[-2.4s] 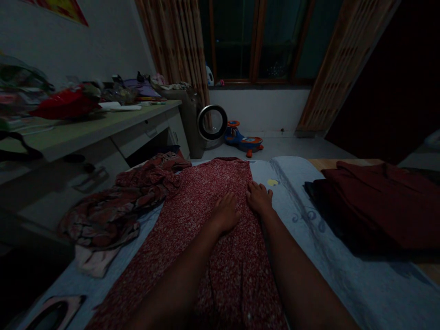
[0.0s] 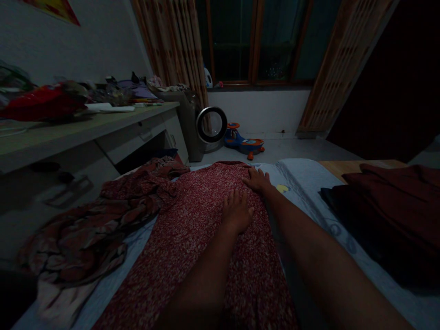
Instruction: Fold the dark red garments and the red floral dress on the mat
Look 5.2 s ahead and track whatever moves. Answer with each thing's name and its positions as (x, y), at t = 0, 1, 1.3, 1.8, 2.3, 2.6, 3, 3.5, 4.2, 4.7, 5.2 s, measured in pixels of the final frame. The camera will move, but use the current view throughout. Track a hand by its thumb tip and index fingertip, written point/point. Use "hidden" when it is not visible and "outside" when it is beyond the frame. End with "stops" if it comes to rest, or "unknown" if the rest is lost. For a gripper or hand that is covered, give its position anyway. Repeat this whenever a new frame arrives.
right hand: (242, 178)/(248, 169) (244, 184)/(244, 174) (249, 184)/(250, 177) (258, 196)/(255, 189) (263, 210)/(258, 201) (265, 216)/(257, 206) (266, 233)/(262, 214) (267, 268)/(263, 239) (262, 249)/(262, 228) (261, 270)/(257, 239) (277, 318)/(267, 269)

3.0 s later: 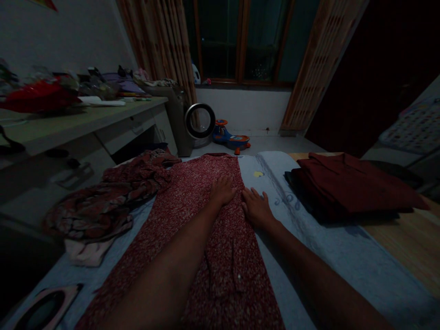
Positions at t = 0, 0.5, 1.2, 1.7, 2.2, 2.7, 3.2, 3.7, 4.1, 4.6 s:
right hand: (242, 203)/(240, 191) (241, 223)/(240, 207) (239, 213)/(240, 200) (237, 225)/(236, 207) (245, 248)/(241, 224) (239, 207)/(232, 200) (246, 239)/(239, 221) (248, 244)/(242, 225) (253, 256)/(244, 234) (267, 300)/(255, 267)

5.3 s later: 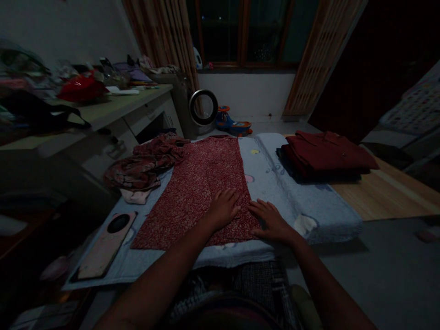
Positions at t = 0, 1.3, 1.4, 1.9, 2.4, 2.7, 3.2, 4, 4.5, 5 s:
left hand: (239, 208)/(240, 195) (218, 188)/(223, 184) (214, 181)/(220, 176) (210, 169)/(213, 163) (211, 163)/(211, 162) (213, 162)/(214, 158) (212, 159)/(214, 160) (211, 159)/(213, 161) (214, 160)/(214, 159) (213, 159)/(216, 158)
right hand: (251, 233)/(248, 208) (220, 172)/(218, 172) (219, 172)/(215, 170) (220, 177)/(215, 170) (221, 177)/(216, 170) (221, 176)/(216, 170) (221, 176)/(217, 168) (223, 173)/(222, 172) stops

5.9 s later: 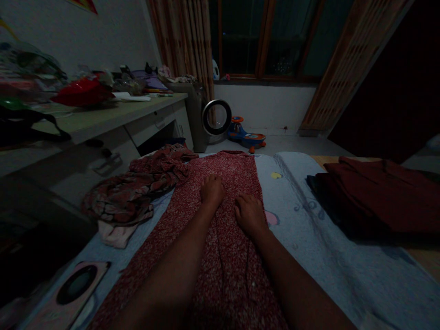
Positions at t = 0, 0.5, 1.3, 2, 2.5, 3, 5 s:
red floral dress: (215, 219) (215, 219) (215, 219) (215, 223) (214, 225) (216, 225) (209, 226)
left hand: (221, 184)/(222, 181) (240, 196)/(238, 189) (234, 198)/(236, 186) unknown
right hand: (236, 207)/(235, 202) (247, 199)/(243, 196) (251, 199)/(248, 196) (247, 201)/(242, 196) (248, 201)/(242, 195) (247, 201)/(242, 195) (232, 208)/(223, 197)

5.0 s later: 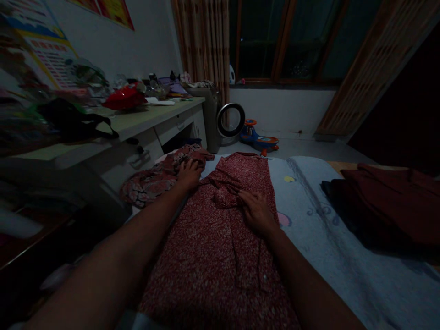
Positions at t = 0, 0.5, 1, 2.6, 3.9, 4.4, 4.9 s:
red floral dress: (225, 222) (225, 222) (225, 222) (233, 232) (243, 230) (242, 228) (239, 236)
right hand: (246, 206)/(237, 195) (244, 207)/(237, 200) (243, 206)/(237, 199) (215, 202)/(215, 202) (234, 187)/(228, 179) (243, 193)/(236, 181) unknown

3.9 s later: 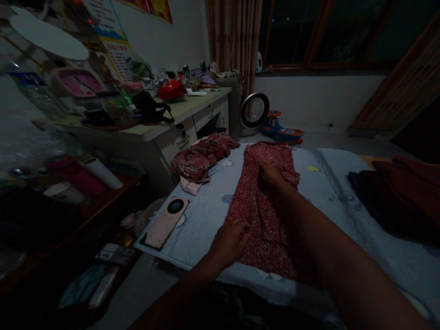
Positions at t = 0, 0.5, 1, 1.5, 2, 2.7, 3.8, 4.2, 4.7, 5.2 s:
left hand: (246, 235)/(251, 232) (256, 244)/(261, 242) (261, 249)/(264, 248) (257, 222)/(264, 214) (259, 229)/(270, 219) (269, 204)/(274, 198) (258, 232)/(268, 222) (242, 221)/(249, 213) (241, 207)/(248, 198) (243, 202)/(246, 197)
right hand: (260, 170)/(254, 163) (267, 176)/(261, 165) unknown

